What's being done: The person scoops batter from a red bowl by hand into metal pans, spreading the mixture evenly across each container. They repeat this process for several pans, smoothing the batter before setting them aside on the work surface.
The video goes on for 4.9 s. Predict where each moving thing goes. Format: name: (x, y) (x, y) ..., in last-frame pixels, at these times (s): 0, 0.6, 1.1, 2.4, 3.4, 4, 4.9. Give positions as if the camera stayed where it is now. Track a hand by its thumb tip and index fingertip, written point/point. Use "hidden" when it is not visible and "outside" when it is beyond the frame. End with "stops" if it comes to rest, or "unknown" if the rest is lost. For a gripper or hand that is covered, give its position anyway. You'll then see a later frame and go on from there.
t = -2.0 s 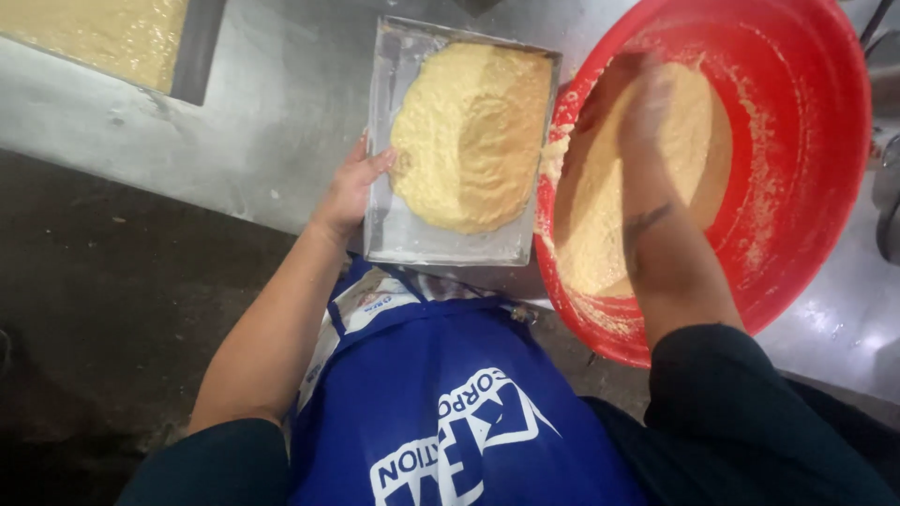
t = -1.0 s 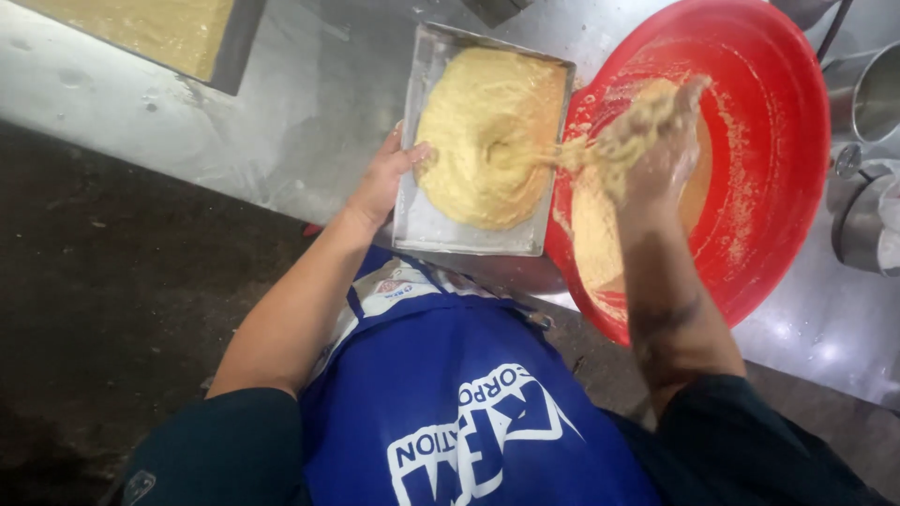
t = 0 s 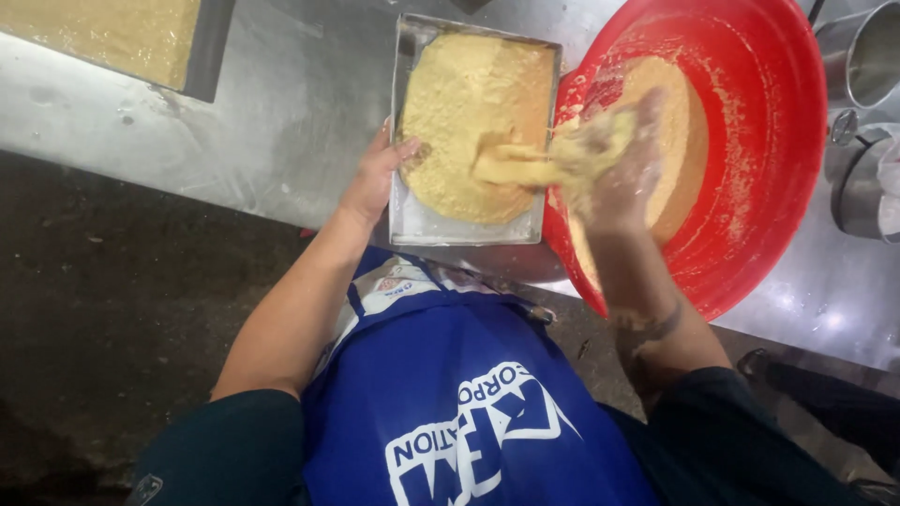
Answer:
rectangular metal baking pan: (474, 132) (477, 131) (496, 107) (503, 116) (503, 116) (511, 132) (509, 105)
left hand: (413, 143)/(419, 116) (421, 141)/(424, 114) (453, 101)/(440, 87) (257, 206)/(256, 188) (210, 252)/(206, 234) (290, 231)/(285, 210) outside
right hand: (658, 104)/(615, 130) (628, 172)/(595, 168) (649, 31)/(613, 70) (521, 125)/(535, 101) (477, 154)/(480, 132) (523, 183)/(526, 168) (513, 198)/(514, 187)

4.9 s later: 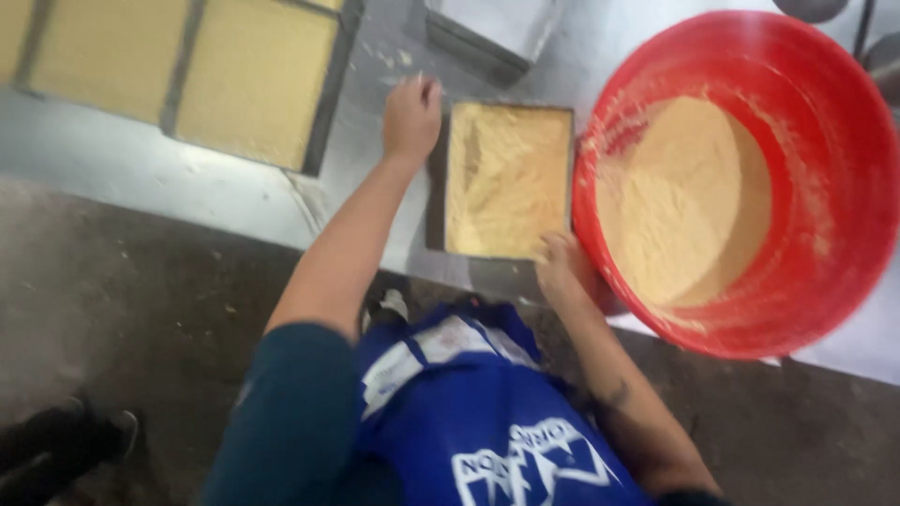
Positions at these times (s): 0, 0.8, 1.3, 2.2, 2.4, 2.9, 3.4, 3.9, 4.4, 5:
rectangular metal baking pan: (509, 180) (537, 145) (563, 113) (630, 167) (630, 167) (630, 167) (630, 167) (630, 167) hidden hidden
rectangular metal baking pan: (492, 24) outside (364, 243) (641, 288) (641, 288) (641, 288) (568, 267) (592, 296) (607, 288) (585, 292)
large red plastic bowl: (734, 183) (734, 183) (734, 183) (738, 258) (774, 265) (780, 245) stops
left hand: (436, 88)/(432, 92) outside (276, 318)/(264, 277) (619, 333)/(598, 305) (611, 295)/(605, 261) (495, 180)/(476, 153) (448, 280)/(434, 246) (512, 286)/(491, 257) (504, 279)/(477, 248) (478, 291)/(460, 261)
right hand: (539, 255)/(539, 245) (579, 219)/(574, 236) (568, 180)/(574, 178) (742, 173)/(736, 173) (745, 150)/(726, 144) (627, 165)/(613, 160) (628, 192)/(613, 181) (733, 219)/(690, 212) (734, 162)/(732, 170) (656, 185)/(647, 169)

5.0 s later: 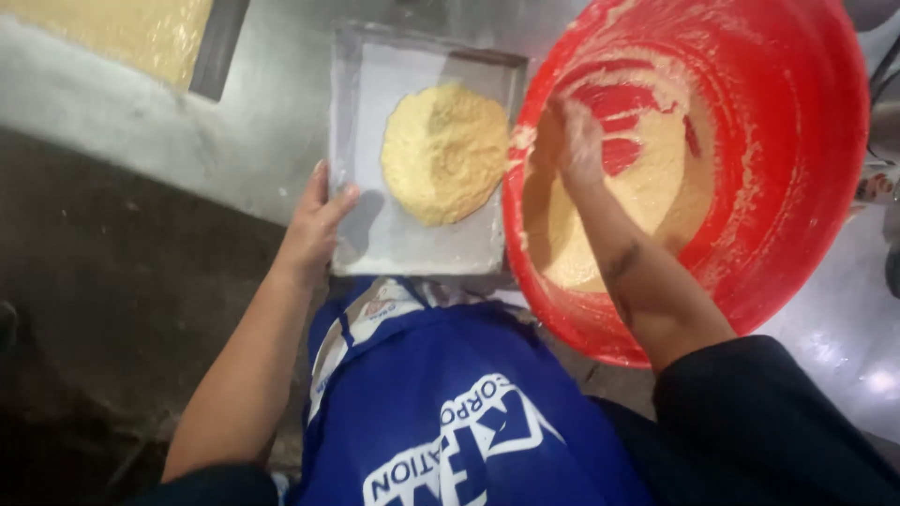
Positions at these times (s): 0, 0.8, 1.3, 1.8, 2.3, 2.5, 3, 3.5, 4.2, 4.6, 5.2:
rectangular metal baking pan: (426, 152) (412, 174) (423, 167) (431, 174) (408, 180) (421, 175) (429, 170) (449, 156) (447, 147) (446, 147) (476, 149)
left hand: (354, 190)/(343, 156) (377, 189)/(368, 157) (371, 201)/(371, 169) (385, 197)/(381, 166) (368, 214)/(364, 178) (371, 216)/(368, 182) (383, 213)/(380, 177) (398, 194)/(398, 163) (384, 193)/(385, 166) (387, 196)/(386, 162) (422, 193)/(420, 156)
right hand: (585, 119)/(581, 101) (664, 101)/(649, 96) (604, 88)/(593, 75) (615, 161)/(557, 163) (636, 151)/(615, 152) (603, 145)/(584, 143) (578, 182)/(554, 176) (671, 72)/(640, 106) (679, 92)/(671, 78) (567, 153)/(547, 144) (697, 77)/(666, 127)

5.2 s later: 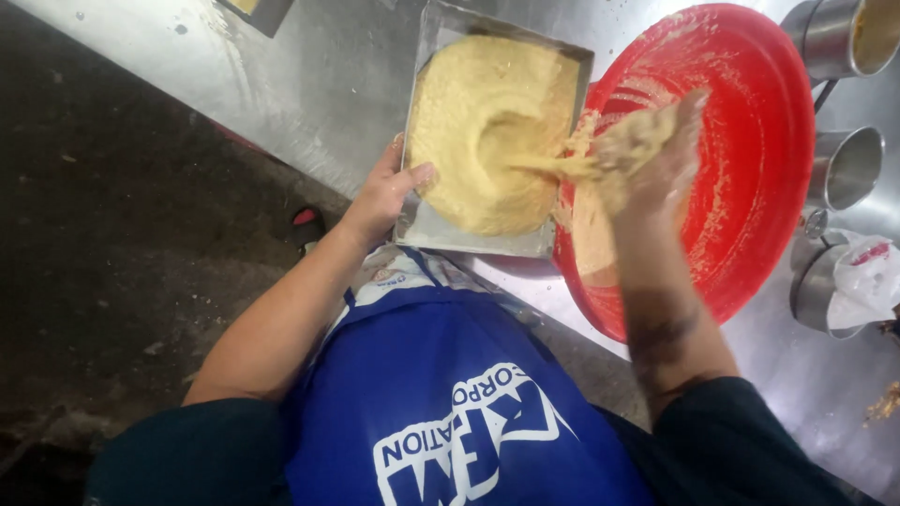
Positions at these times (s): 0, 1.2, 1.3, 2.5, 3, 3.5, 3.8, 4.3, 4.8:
rectangular metal baking pan: (492, 132) (465, 125) (470, 117) (457, 137) (457, 137) (486, 156) (494, 147) (494, 147) (489, 121)
large red plastic bowl: (686, 171) (686, 171) (686, 171) (686, 171) (686, 171) (686, 171) (686, 171) (695, 203) (670, 170)
left hand: (427, 169)/(426, 134) (406, 158)/(402, 125) (419, 150)/(411, 122) (118, 371)/(111, 370) (133, 294)/(130, 293) (96, 296)/(81, 290) (243, 210)/(236, 205) (471, 205)/(465, 185) (416, 121)/(411, 103)
right hand: (695, 102)/(662, 142) (625, 120)/(583, 135) (626, 103)/(587, 113) (490, 94)/(489, 90) (510, 176)/(534, 145) (481, 149)/(505, 112) (583, 253)/(625, 225) (559, 171)/(569, 201) (566, 134)/(584, 104)

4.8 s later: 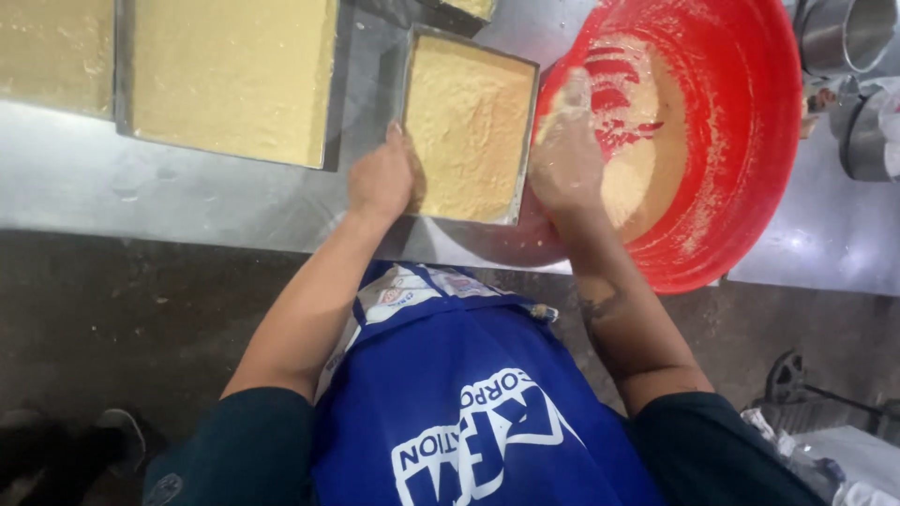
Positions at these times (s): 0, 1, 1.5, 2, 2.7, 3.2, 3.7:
rectangular metal baking pan: (465, 126) (438, 94) (438, 94) (438, 94) (438, 94) (490, 86) (504, 80)
large red plastic bowl: (668, 134) (680, 143) (674, 112) stops
left hand: (396, 145)/(390, 127) (535, 247)/(546, 252) (486, 216)/(489, 218) (212, 323)/(218, 331) (207, 325)/(201, 331) (207, 319)/(203, 326) (189, 304)/(184, 306)
right hand: (543, 123)/(558, 85) (575, 94)/(576, 85) (615, 121)/(583, 121) (558, 57)/(552, 60) (487, 96)/(500, 60) (518, 154)/(508, 146) (477, 149)/(472, 142)

